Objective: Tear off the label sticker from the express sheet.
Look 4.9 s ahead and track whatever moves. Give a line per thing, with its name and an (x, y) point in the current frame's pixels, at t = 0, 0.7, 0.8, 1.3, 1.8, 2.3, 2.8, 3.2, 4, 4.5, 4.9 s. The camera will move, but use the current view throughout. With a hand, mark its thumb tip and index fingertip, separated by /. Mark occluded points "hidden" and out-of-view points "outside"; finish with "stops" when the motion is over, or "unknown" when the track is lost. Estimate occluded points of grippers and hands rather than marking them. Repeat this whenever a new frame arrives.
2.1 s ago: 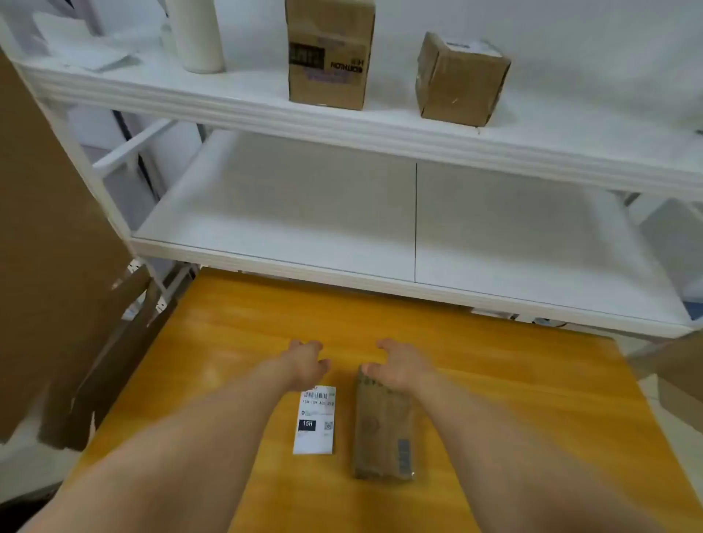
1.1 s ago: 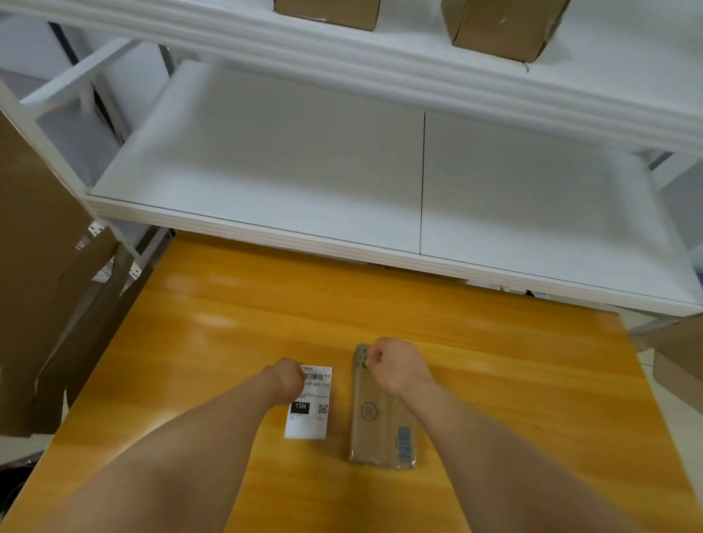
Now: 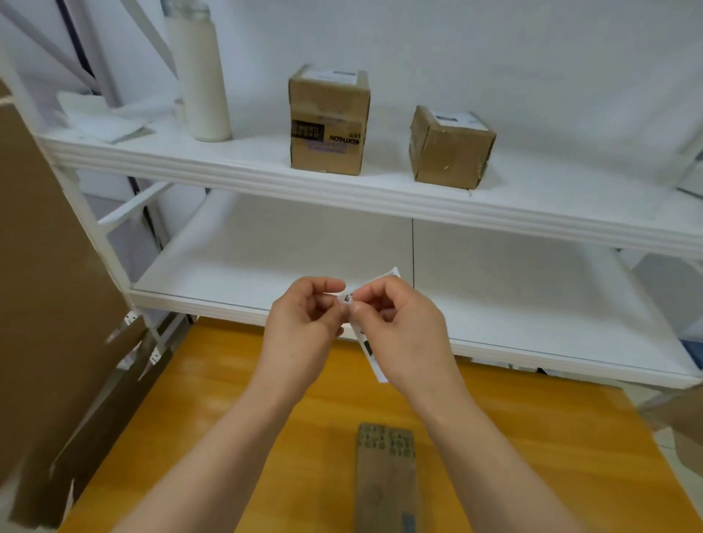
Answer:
white printed shipping label sticker: (368, 327) (402, 311) (404, 311) (403, 317) (402, 320) (410, 325) (396, 315) (398, 310) (400, 296) (398, 312) (390, 310)
left hand: (344, 305)/(345, 288) (372, 288)/(383, 276) (371, 288)/(383, 277) (369, 284)/(379, 290) (371, 290)/(377, 300) (380, 286)/(384, 290) (357, 297)/(352, 281) (361, 287)/(371, 277) (366, 300)/(379, 290) (359, 289)/(370, 296) (361, 288)/(362, 277)
right hand: (355, 301)/(353, 302) (390, 279)/(388, 276) (393, 280)/(392, 277) (386, 291)/(385, 289) (383, 288)/(381, 297) (393, 288)/(385, 300) (392, 299)/(384, 307) (392, 300)/(385, 305) (395, 292)/(389, 300) (396, 295)/(388, 298) (391, 303)/(382, 303)

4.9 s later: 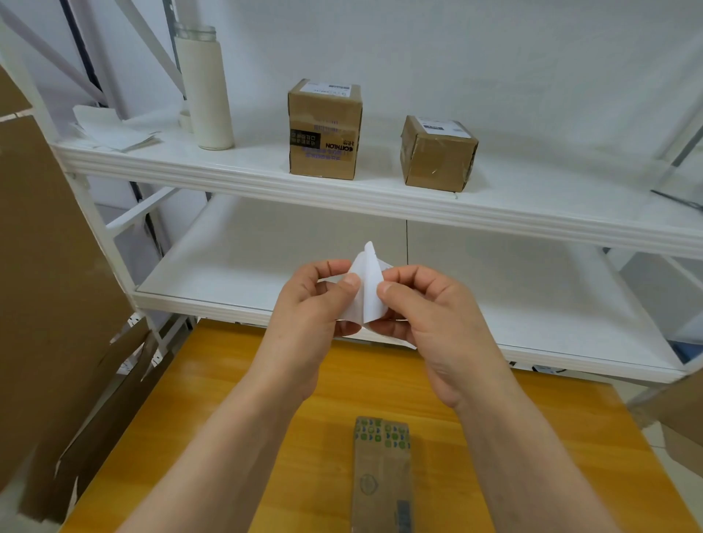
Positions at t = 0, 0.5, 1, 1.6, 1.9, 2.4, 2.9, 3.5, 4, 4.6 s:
glossy white label backing paper: (351, 290) (352, 284) (348, 288) (343, 296) (339, 295) (332, 296) (331, 296) (323, 292) (319, 290) (312, 287)
left hand: (353, 277)/(355, 267) (358, 278)/(366, 278) (351, 282)/(361, 281) (355, 279)/(349, 265) (352, 292)/(350, 269) (343, 288)/(328, 265) (333, 285)/(337, 259) (332, 281)/(330, 260) (339, 284)/(332, 266) (304, 279)/(329, 271)
right hand: (380, 289)/(372, 288) (365, 280)/(363, 281) (380, 282)/(374, 285) (382, 288)/(377, 294) (384, 288)/(378, 292) (388, 285)/(385, 288) (393, 276)/(392, 283) (394, 268)/(393, 272) (394, 266)/(393, 272) (403, 266)/(400, 270)

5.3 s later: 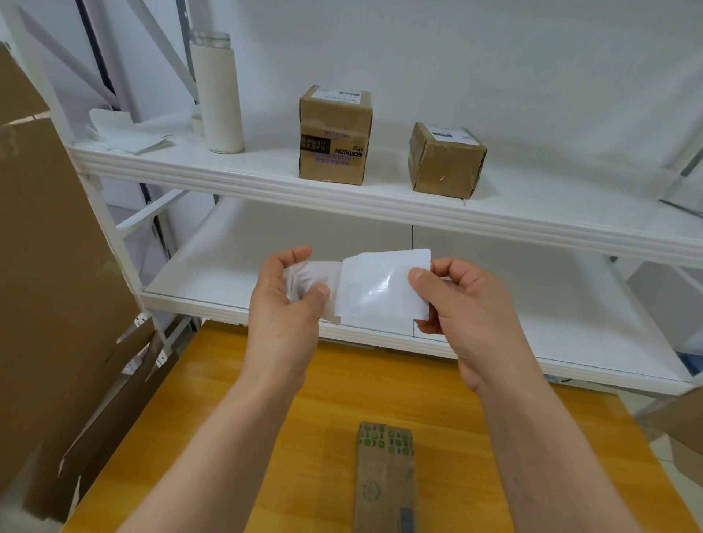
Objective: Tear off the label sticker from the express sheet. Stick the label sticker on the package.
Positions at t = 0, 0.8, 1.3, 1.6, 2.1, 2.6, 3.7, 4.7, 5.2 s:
white printed shipping label sticker: (382, 288) (398, 297) (379, 327) (367, 343) (359, 351) (359, 363) (371, 360) (364, 351) (370, 344)
glossy white label backing paper: (313, 287) (301, 306) (295, 381) (299, 420) (303, 467) (331, 463) stops
left hand: (322, 280)/(308, 242) (302, 297)/(270, 278) (299, 388)/(277, 368) (307, 428)/(267, 417) (288, 466)/(280, 458) (294, 418)/(290, 405) (357, 330)/(356, 329) (326, 331)/(342, 328) (330, 351)/(354, 346)
right hand: (415, 270)/(411, 271) (417, 277)/(414, 275) (391, 304)/(389, 307) (380, 318)/(378, 321) (371, 327)/(370, 328) (371, 340)/(369, 344) (416, 323)/(397, 347) (385, 369)/(381, 347) (391, 368)/(385, 312)

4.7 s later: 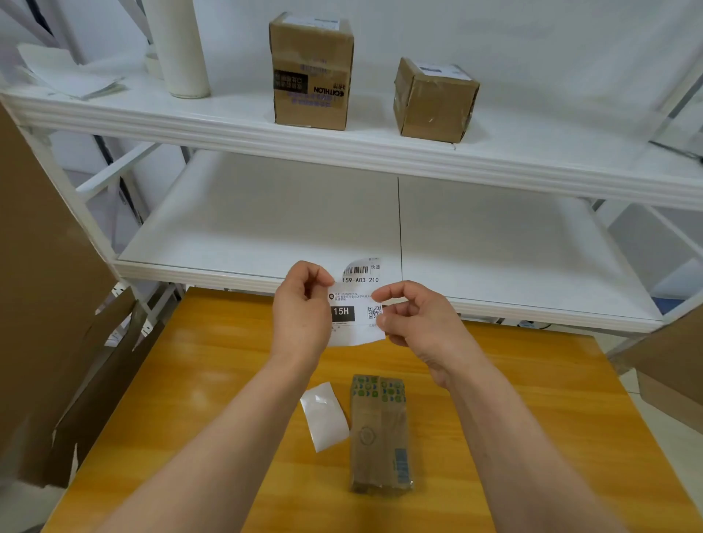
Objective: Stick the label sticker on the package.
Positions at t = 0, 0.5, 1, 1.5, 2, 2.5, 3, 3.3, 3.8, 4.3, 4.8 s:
white printed shipping label sticker: (356, 303) (362, 296) (366, 300) (375, 327) (382, 378) (374, 447) (385, 424) stops
left hand: (315, 286)/(331, 281) (320, 305)/(346, 299) (346, 300)/(347, 263) (357, 333)/(357, 297) (367, 384)/(366, 348) (356, 455)/(359, 417) (365, 429)/(368, 396) stops
right hand: (378, 320)/(373, 298) (383, 318)/(376, 263) (384, 325)/(379, 268) (394, 353)/(386, 310) (397, 409)/(393, 362) (392, 478)/(387, 428) (403, 451)/(400, 409) (399, 445)/(396, 405) (401, 446)/(390, 409) (403, 450)/(392, 419) (404, 448)/(393, 419)

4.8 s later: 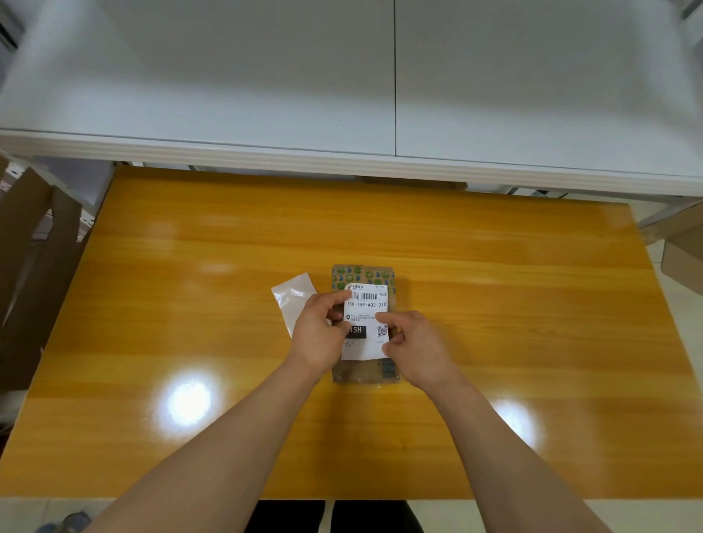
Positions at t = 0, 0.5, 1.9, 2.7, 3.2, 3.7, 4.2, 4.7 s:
left hand: (344, 322)/(347, 292) (344, 320)/(346, 292) (340, 319)/(349, 291) (339, 321)/(345, 286) (342, 323)/(343, 280) (347, 333)/(363, 307) (353, 339)/(366, 311) (374, 351)/(364, 309)

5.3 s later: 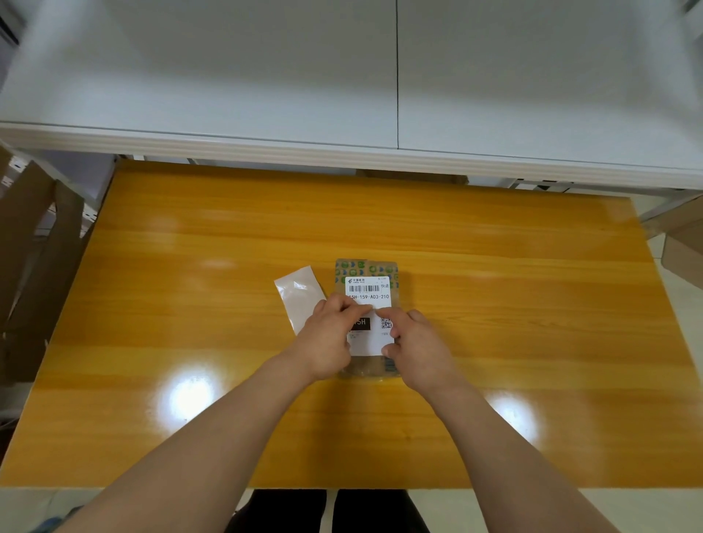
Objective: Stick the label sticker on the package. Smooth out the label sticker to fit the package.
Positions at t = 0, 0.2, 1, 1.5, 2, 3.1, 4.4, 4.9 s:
left hand: (342, 341)/(367, 302) (347, 337)/(367, 304) (355, 321)/(345, 266) (362, 325)/(349, 252) (360, 321)/(349, 258) (353, 280)/(347, 257) (367, 288)/(357, 269) (374, 290)/(356, 267)
right hand: (388, 346)/(380, 308) (386, 342)/(379, 308) (383, 319)/(385, 300) (367, 321)/(373, 253) (362, 319)/(366, 256) (367, 273)/(364, 257) (383, 293)/(375, 267) (388, 280)/(375, 268)

